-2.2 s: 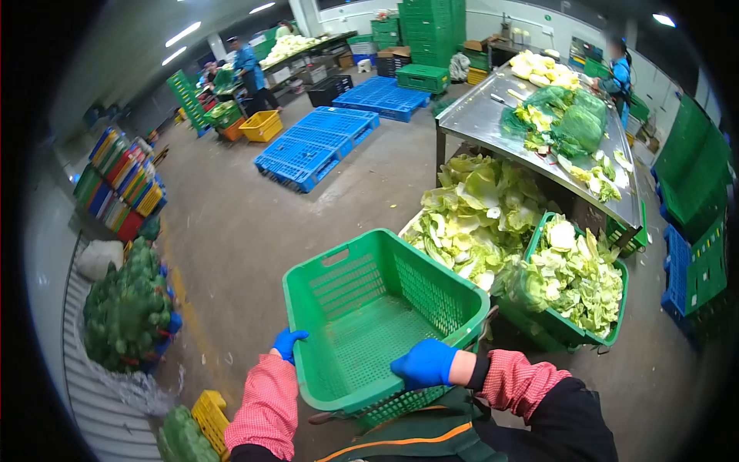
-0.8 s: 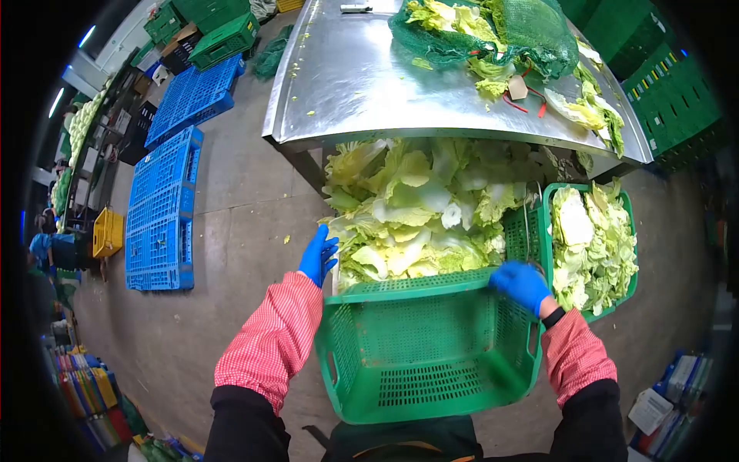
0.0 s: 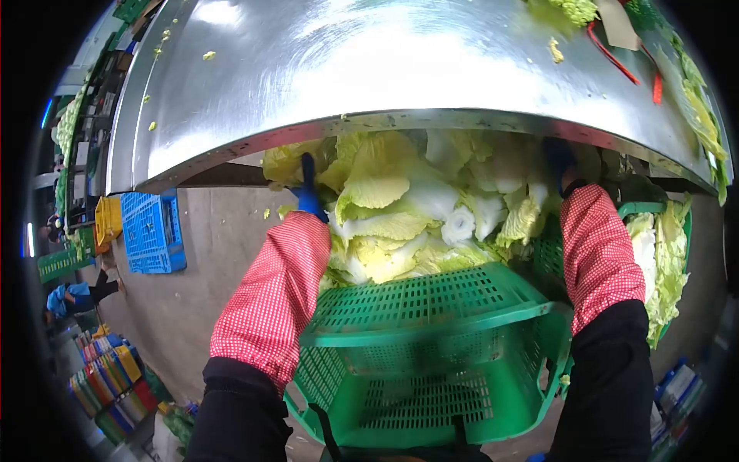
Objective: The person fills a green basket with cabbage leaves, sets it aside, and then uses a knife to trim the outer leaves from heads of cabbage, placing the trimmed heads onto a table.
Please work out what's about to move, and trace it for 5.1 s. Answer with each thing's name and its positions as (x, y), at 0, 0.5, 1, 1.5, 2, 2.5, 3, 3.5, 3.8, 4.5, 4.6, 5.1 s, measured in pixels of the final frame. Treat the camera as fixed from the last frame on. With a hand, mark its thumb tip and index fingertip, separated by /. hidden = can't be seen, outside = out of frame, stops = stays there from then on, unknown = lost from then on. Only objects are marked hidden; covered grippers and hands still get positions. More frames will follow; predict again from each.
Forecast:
green plastic basket: (425, 358) (425, 358) (425, 358) (425, 358) (425, 358) (425, 358) (425, 358) (425, 358) (425, 358) (410, 355) stops
large bunch of cabbage leaves: (421, 191) (427, 200) (390, 245) (378, 395) (382, 375) (382, 375) (382, 375) (382, 375) (381, 378) (379, 384) (376, 400) (379, 399)
bunch of pale cabbage leaves: hidden hidden hidden (417, 239) (417, 239) (422, 234) (418, 244) (415, 253) (406, 396) (419, 347) (420, 359) (420, 352)
left hand: (305, 155)/(301, 167) (417, 163)/(421, 168) (392, 256)/(405, 248) (345, 418)/(344, 396) (353, 215)/(334, 205) (391, 186)/(354, 193) (412, 215)/(379, 207) (401, 351)/(373, 289) (382, 460)/(375, 429) (289, 355)/(287, 354) (288, 351)/(287, 351) (278, 346)/(278, 345)
right hand: (534, 145)/(540, 133) (477, 150)/(473, 143) (472, 251)/(484, 222) (397, 442)/(424, 418) (496, 217)/(520, 213) (432, 185)/(444, 191) (405, 208)/(400, 217) (403, 359)/(410, 326) outside/(411, 451) (539, 402)/(557, 395) (539, 406)/(557, 400) (528, 415)/(534, 409)

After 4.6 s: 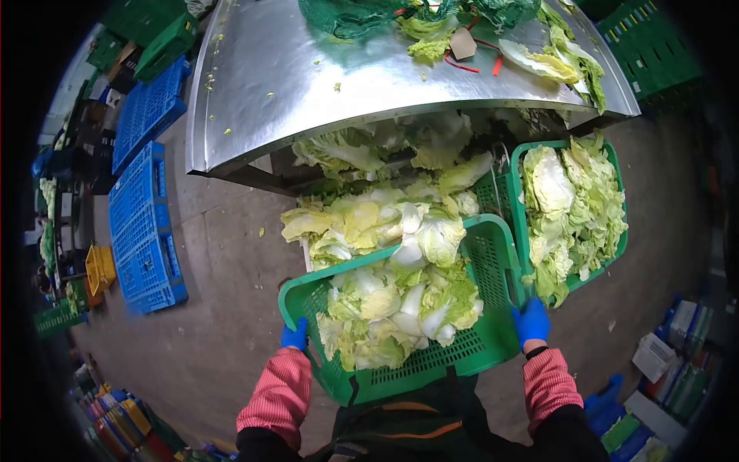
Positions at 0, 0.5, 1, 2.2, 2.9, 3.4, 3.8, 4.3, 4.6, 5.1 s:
green plastic basket: (402, 312) (402, 308) (388, 251) stops
large bunch of cabbage leaves: (381, 329) (383, 325) (364, 260) (249, 292) hidden hidden hidden hidden hidden hidden
bunch of pale cabbage leaves: (409, 298) (408, 294) (387, 240) (385, 250) stops
green mesh sack: (410, 14) (410, 14) (410, 14) (410, 14) (410, 14) (410, 14) (410, 14) (410, 14) (410, 14) outside
left hand: (303, 317)/(301, 322) (296, 311)/(294, 315) (294, 256)/(262, 242) (208, 349)/(216, 354) (131, 132)/(142, 133) outside (260, 3)/(259, 13) outside outside outside
right hand: (516, 312)/(530, 305) (515, 333)/(520, 330) (496, 305)/(503, 309) (204, 312)/(220, 307) (136, 92)/(147, 91) (200, 8)/(210, 13) outside outside outside/(436, 2) outside

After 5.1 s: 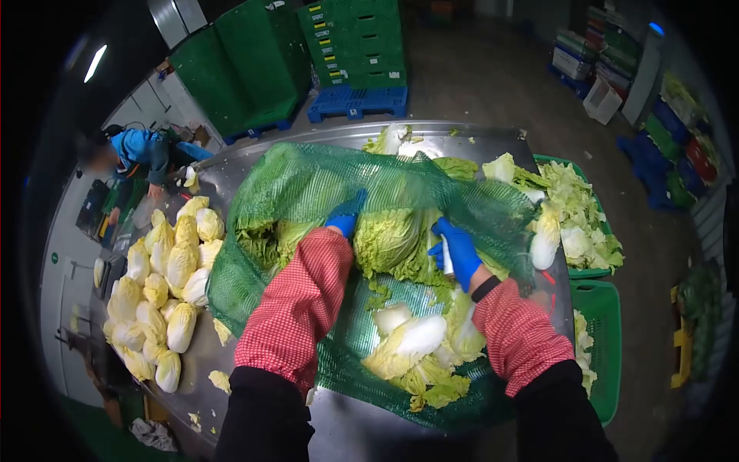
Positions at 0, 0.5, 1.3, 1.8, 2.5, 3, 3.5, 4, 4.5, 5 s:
curved knife: (447, 248) (445, 360) (481, 435) (461, 454) hidden hidden hidden (460, 438) (466, 461) (458, 428)
napa cabbage head: (395, 231) (403, 310) outside (401, 444) (401, 449) (401, 449) (404, 460) (405, 455) outside (401, 446)
green mesh sack: (369, 254) (379, 273) stops
left hand: (362, 198)/(356, 192) (403, 307)/(379, 272) outside/(387, 451) outside/(377, 414) outside/(372, 408) outside/(390, 416) outside/(398, 443) outside/(390, 433) (332, 417)/(307, 389) (415, 458)/(411, 411)
right hand: (441, 220)/(432, 231) (444, 321)/(434, 338) (475, 454)/(476, 451) outside/(463, 453) (461, 438)/(462, 431) (453, 438)/(456, 431) (450, 430)/(452, 424) outside/(467, 455) outside (441, 454)/(451, 442)

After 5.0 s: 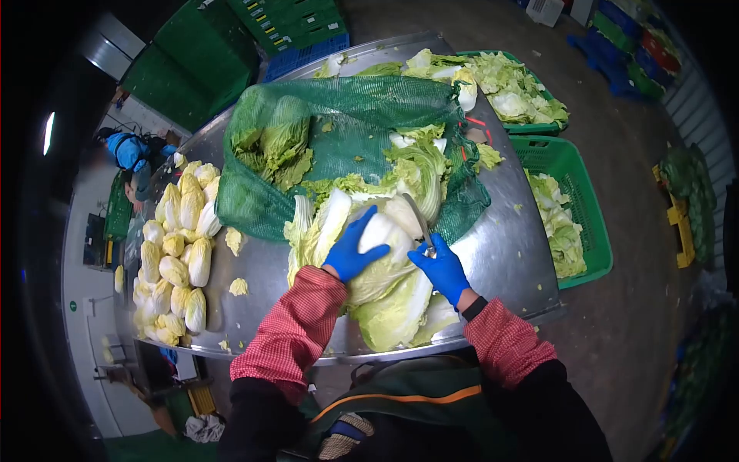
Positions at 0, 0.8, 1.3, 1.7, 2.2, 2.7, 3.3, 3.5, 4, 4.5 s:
curved knife: (421, 225) (443, 248) hidden hidden hidden (432, 240) (427, 235) (420, 234) (439, 262) (430, 209)
napa cabbage head: (381, 256) (383, 260) (374, 259) (380, 256) (380, 261) (392, 260) (383, 268) (395, 265) (397, 255) (340, 244)
left hand: (389, 251)/(373, 208) (398, 275)/(357, 225) (381, 273)/(353, 230) (384, 267)/(356, 230) (366, 240)/(358, 224) (410, 259)/(401, 223) (325, 245)/(314, 214) (392, 249)/(378, 226) (409, 267)/(380, 221) (345, 268)/(295, 210)
right hand: (415, 253)/(424, 247) (442, 271)/(446, 265) (420, 258)/(419, 252) (418, 244)/(417, 243) (389, 248)/(410, 235) (415, 253)/(428, 250) (417, 258)/(427, 257) (414, 265)/(427, 262) (436, 288)/(441, 282) (435, 232)/(450, 221)

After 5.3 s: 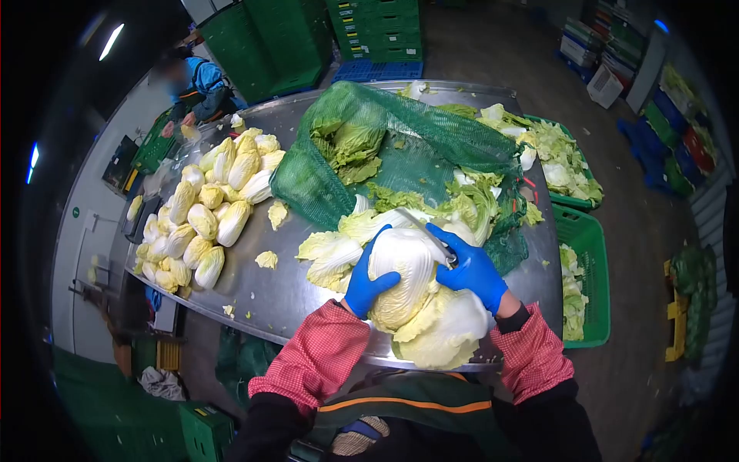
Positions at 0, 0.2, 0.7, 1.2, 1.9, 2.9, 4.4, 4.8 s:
curved knife: (430, 234) (458, 228) (459, 223) (441, 239) (418, 259) (452, 206) (428, 248) (460, 234)
napa cabbage head: (400, 275) (395, 276) (425, 278) (395, 320) (386, 321) (358, 301) (400, 278) (402, 286)
left hand: (397, 277)/(387, 232) (374, 259)/(387, 243) (380, 226)/(393, 218) (368, 281)/(363, 259) (355, 299)/(367, 307) (392, 320)/(377, 263) (388, 267)/(398, 250) (377, 265)/(404, 262)
right hand: (435, 270)/(434, 226) (459, 256)/(454, 230) (458, 252)/(458, 231) (510, 238)/(545, 212) (411, 280)/(423, 280) (425, 235)/(435, 242) (421, 283)/(434, 249) (451, 270)/(459, 245)

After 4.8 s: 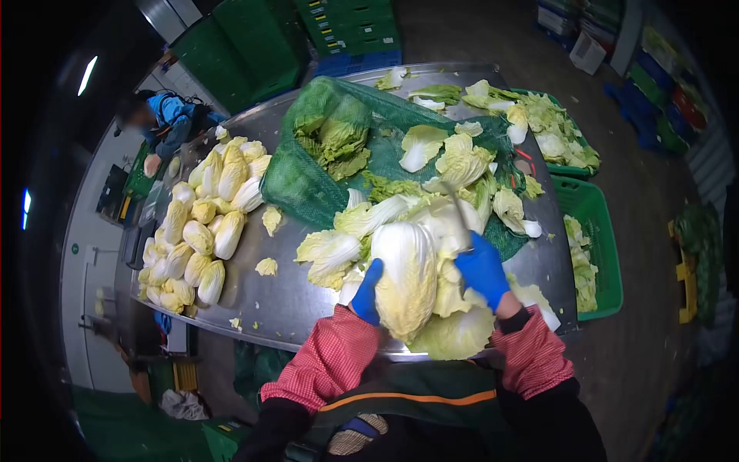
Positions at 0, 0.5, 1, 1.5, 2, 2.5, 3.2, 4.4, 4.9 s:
curved knife: (460, 216) (440, 230) (432, 237) (460, 223) (444, 225) (434, 231) (457, 222) (429, 242) (443, 228)
napa cabbage head: (404, 277) (404, 272) (412, 270) (409, 274) (390, 265) (409, 273) (392, 267) (418, 279) (407, 264)
left hand: (375, 259)/(404, 252) (382, 247)/(404, 242) (416, 264)/(397, 235) (379, 248)/(408, 245) (355, 235)/(401, 224) (403, 257)/(403, 238) (362, 234)/(420, 229) (412, 265)/(406, 244) (366, 230)/(406, 224)
right hand: (454, 254)/(460, 228) (431, 268)/(442, 235) (439, 273)/(446, 237) (447, 265)/(466, 228) (441, 260)/(449, 235) (433, 275)/(438, 238) (447, 262)/(456, 233) (442, 274)/(448, 236) (434, 268)/(435, 243)

